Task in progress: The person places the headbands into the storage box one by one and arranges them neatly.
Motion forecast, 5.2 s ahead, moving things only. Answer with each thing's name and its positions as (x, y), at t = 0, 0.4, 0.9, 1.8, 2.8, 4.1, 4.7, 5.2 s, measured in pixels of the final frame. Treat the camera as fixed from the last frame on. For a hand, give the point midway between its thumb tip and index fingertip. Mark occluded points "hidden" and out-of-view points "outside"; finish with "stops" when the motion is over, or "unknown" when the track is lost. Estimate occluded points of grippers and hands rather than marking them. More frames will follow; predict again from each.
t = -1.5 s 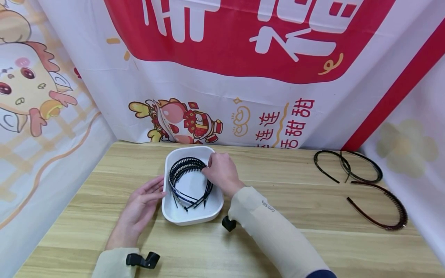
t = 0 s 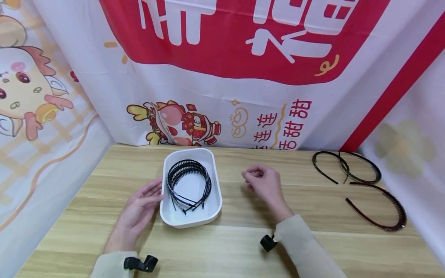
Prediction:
reddish-brown toothed headband: (379, 207) (379, 207) (379, 207) (379, 207) (380, 207) (372, 205) (373, 203) (372, 199)
right hand: (241, 173) (269, 177) (303, 186) (361, 200) (391, 219) (387, 223) (387, 215) (387, 209)

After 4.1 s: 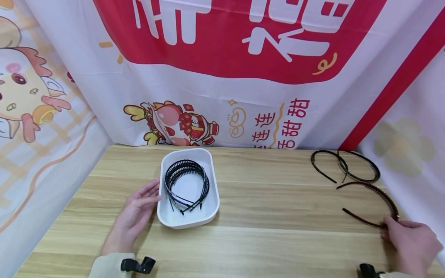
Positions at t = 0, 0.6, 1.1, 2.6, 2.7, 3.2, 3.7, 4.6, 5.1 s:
reddish-brown toothed headband: (371, 205) (371, 203) (371, 199) (368, 198) (367, 198) (363, 199) (349, 198) (333, 193) (320, 192)
right hand: (386, 223) (385, 215) (386, 208) (384, 206) (385, 207) (382, 208) (368, 206) (350, 202) (337, 199)

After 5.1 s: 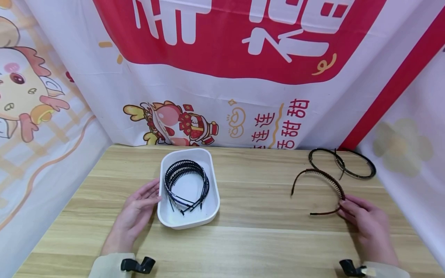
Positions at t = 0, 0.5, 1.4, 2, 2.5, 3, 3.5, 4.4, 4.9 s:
reddish-brown toothed headband: (320, 192) (310, 192) (300, 193) (295, 192) (291, 192) (289, 190) (275, 184) (234, 175) (212, 173)
right hand: (336, 199) (326, 197) (316, 196) (311, 197) (307, 196) (305, 194) (292, 186) (253, 173) (231, 169)

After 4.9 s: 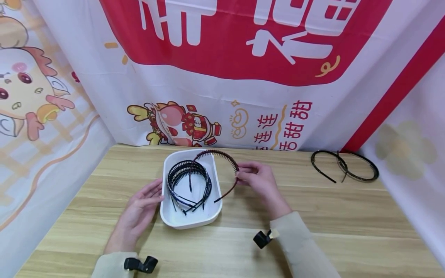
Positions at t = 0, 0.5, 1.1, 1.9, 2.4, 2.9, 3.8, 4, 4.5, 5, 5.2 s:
reddish-brown toothed headband: (215, 174) (197, 179) (191, 179) (188, 180) stops
right hand: (233, 169) (216, 170) (208, 165) (205, 165) (204, 165) (204, 165) (204, 165) (204, 165) (204, 165) (207, 165) (211, 166)

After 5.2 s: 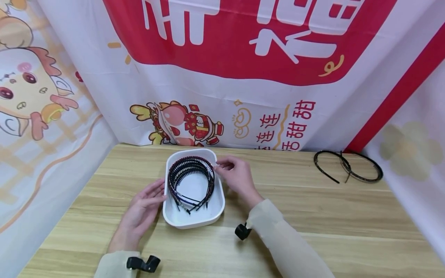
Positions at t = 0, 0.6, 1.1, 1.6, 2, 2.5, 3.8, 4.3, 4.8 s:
thin black toothed headband: (362, 167) (362, 167) (362, 167) (362, 167) (362, 167) (362, 167) (347, 168) (333, 169) (325, 170)
thin black headband: (332, 166) (332, 166) (332, 166) (332, 166) (332, 166) (332, 166) (320, 176) (307, 180) (297, 180)
right hand: (213, 166) (249, 170) (283, 169) (316, 169) (345, 177) (343, 177) (334, 186) (321, 189) (312, 186)

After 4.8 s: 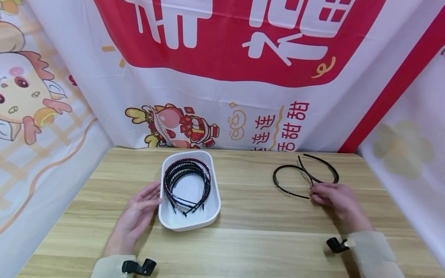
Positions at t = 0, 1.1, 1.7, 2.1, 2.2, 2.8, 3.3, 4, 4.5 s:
thin black toothed headband: (319, 170) (315, 172) (313, 171) (314, 170) (314, 171) (313, 167) (306, 166) (299, 166) (287, 168)
right hand: (307, 186) (313, 187) (319, 183) (322, 181) (323, 181) (322, 178) (319, 176) (312, 176) (301, 173)

